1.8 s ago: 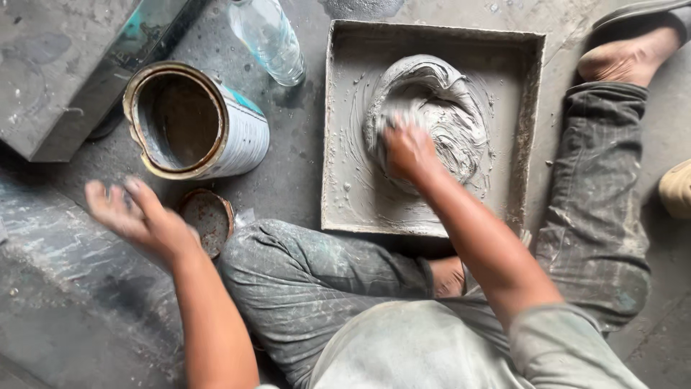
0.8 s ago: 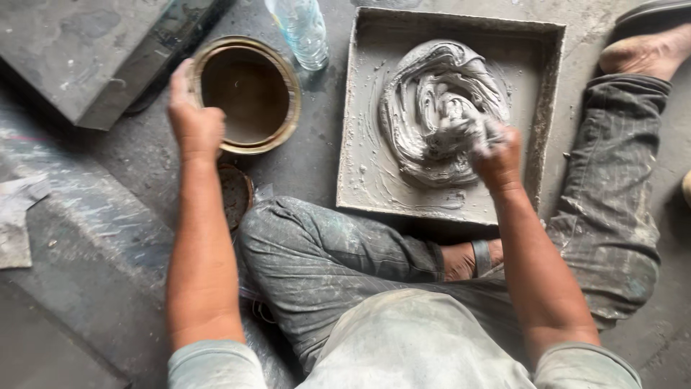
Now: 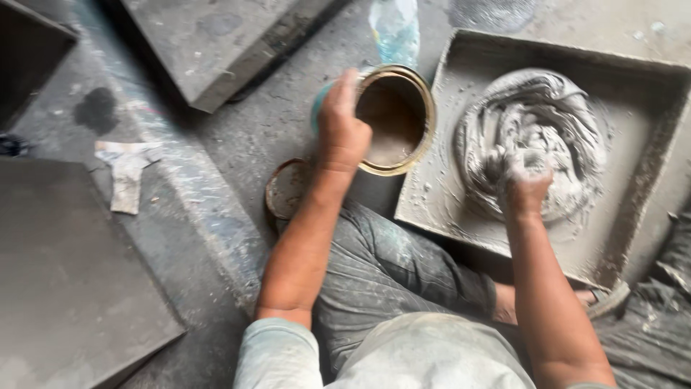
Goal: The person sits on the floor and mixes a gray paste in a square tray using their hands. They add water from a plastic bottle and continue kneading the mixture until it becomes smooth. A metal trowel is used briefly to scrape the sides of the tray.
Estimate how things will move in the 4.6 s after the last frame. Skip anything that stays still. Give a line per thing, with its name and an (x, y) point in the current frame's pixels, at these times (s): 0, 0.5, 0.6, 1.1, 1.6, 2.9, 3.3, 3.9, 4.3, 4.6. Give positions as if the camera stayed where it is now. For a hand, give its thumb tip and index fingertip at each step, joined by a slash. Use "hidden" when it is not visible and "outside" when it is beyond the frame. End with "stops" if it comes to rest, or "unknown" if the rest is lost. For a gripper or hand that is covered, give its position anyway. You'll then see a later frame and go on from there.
teal and white metal can: (380, 119) (395, 121) (399, 121) (392, 120) (392, 119) (339, 108) stops
round metal can lid: (289, 189) (289, 189) (289, 189) (289, 189) (289, 189) (289, 189) (221, 98) (313, 88) (310, 86) (297, 92)
lump of gray paste: (531, 143) (529, 145) (530, 145) (532, 144) (535, 143) (532, 146) (535, 148) (535, 147) (543, 153) (547, 149)
left hand: (346, 112)/(351, 71) (379, 111)/(386, 69) (383, 114)/(392, 70) (398, 109)/(399, 67) (424, 110)/(407, 63) (296, 198)/(279, 171) (180, 106)/(174, 98) (344, 141)/(342, 120) (340, 138)/(332, 131) (320, 146)/(319, 137)
right hand: (508, 153)/(520, 148) (482, 131)/(463, 137) (482, 129)/(464, 136) (473, 128)/(457, 130) (484, 134)/(465, 135) (528, 194)/(539, 172) (479, 171)/(482, 142) (605, 97)/(609, 99) (483, 92)/(506, 75) (477, 161)/(481, 134)

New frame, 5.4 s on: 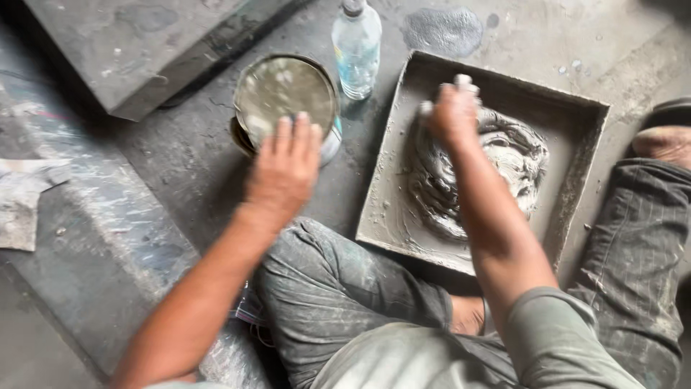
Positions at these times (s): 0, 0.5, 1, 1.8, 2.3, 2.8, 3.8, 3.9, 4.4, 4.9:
round metal can lid: (285, 102) (277, 99) (275, 104) (270, 104) (271, 107) stops
lump of gray paste: (483, 168) (487, 166) (490, 170) (484, 186) (477, 191) (482, 182) (477, 179) (473, 177) (490, 177) (492, 182)
left hand: (310, 149)/(314, 121) (344, 105)/(314, 42) (328, 111)/(312, 75) (334, 105)/(315, 67) unknown
right hand: (435, 111)/(442, 94) (463, 226)/(453, 217) (427, 205)/(401, 192) (492, 173)/(501, 167) (536, 177)/(539, 176) (531, 164)/(525, 167) (483, 186)/(482, 177) (492, 153)/(499, 155) (438, 219)/(438, 214) (546, 187)/(555, 188)

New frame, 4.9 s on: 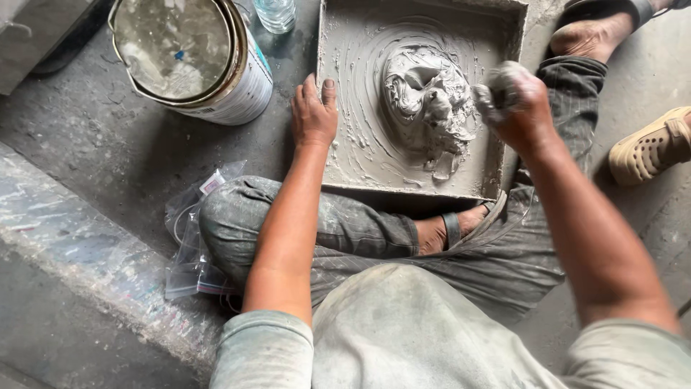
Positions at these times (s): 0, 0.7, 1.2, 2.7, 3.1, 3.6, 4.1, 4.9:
lump of gray paste: (430, 103) (445, 84) (417, 100) (407, 89) (413, 92) (409, 90) (412, 90) (412, 96)
left hand: (331, 81)/(312, 74) (330, 92)/(306, 84) (323, 102)/(298, 91) (348, 74)/(335, 37) (276, 54)/outside (233, 68)/(212, 2) (212, 55)/outside outside
right hand: (479, 97)/(487, 95) (487, 63)/(482, 57) (475, 84)/(476, 75) (402, 96)/(401, 77) (338, 79)/(347, 66) (435, 132)/(424, 127) (455, 73)/(448, 62) (342, 75)/(350, 58)

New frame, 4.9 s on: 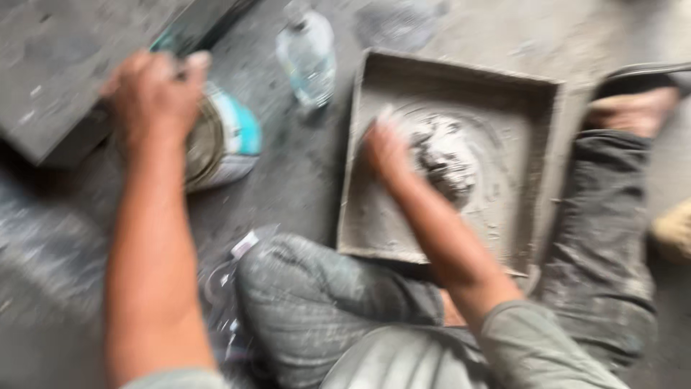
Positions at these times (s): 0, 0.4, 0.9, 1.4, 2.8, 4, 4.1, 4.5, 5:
clear plastic water bottle: (307, 59) (307, 59) (307, 59) (307, 59) (307, 59) (354, 148) (348, 147) (374, 124) (377, 115)
lump of gray paste: (443, 157) (431, 151) (422, 148) (434, 159) (448, 153) (439, 150) stops
left hand: (195, 67)/(171, 79) (179, 60)/(155, 54) (293, 157)/(334, 139) (339, 142)/(334, 131) (333, 146)/(306, 126) (352, 151)/(377, 117) (357, 141)/(378, 117) (403, 138)/(401, 129) (407, 139)/(399, 127)
right hand: (373, 134)/(382, 119) (442, 208)/(433, 203) (395, 197)/(391, 197) (456, 130)/(460, 130) (445, 175)/(438, 165) (462, 139)/(464, 137) (452, 134)/(447, 134) (436, 133)/(426, 137) (435, 150)/(431, 145)

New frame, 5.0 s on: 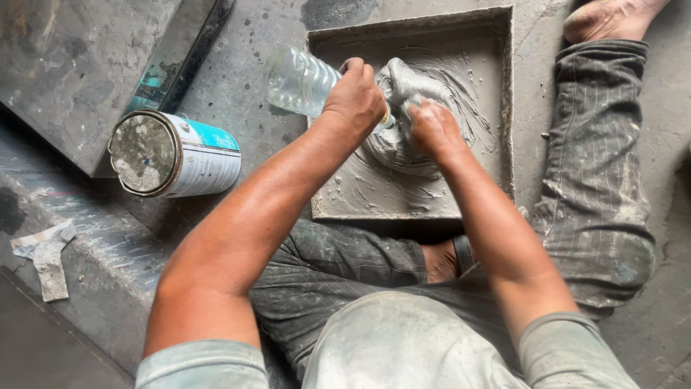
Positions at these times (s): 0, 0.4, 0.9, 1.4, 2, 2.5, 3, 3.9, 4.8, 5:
clear plastic water bottle: (324, 91) (329, 80) (347, 73) (347, 75) (352, 71) (347, 69) (344, 67) (341, 68) (335, 65) (335, 64)
left hand: (366, 107)/(358, 99) (378, 100)/(367, 93) (398, 101)/(388, 91) (393, 101)/(383, 91) (394, 102)/(386, 91) (382, 103)/(380, 90) (379, 100)/(376, 90) stops
right hand: (409, 114)/(405, 111) (397, 136)/(395, 129) (417, 151)/(412, 139) (415, 155)/(408, 140) (419, 155)/(411, 144) (419, 155)/(412, 145) (420, 157)/(413, 143) (414, 159)/(413, 142) stops

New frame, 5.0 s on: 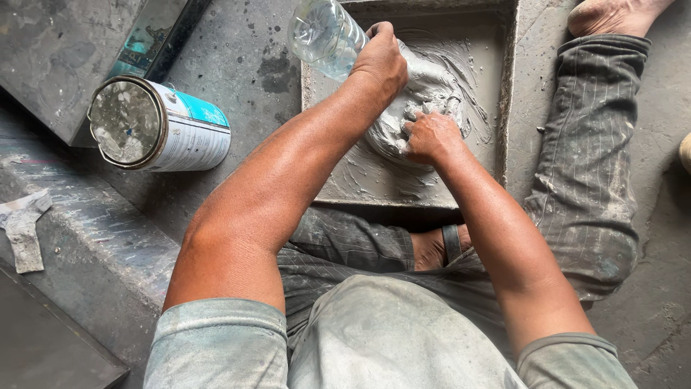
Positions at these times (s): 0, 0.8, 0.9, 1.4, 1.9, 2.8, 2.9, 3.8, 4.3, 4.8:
clear plastic water bottle: (333, 41) (288, 98) (251, 74) (193, 67) (187, 60) stops
left hand: (374, 79)/(371, 68) (309, 122)/(297, 85) (291, 105)/(268, 71) (248, 81)/(205, 83) (329, 112)/(319, 106) (329, 119)/(320, 112) (328, 118)/(319, 111) (329, 120)/(320, 111) (332, 107)/(323, 98) (333, 114)/(325, 107)
right hand: (407, 145)/(407, 129) (427, 119)/(418, 94) (421, 100)/(411, 74) (410, 160)/(410, 133) (387, 102)/(398, 79) (418, 133)/(427, 123) (412, 103)/(409, 89) (413, 106)/(401, 100) (456, 96)/(447, 99) (346, 66)/(344, 68)

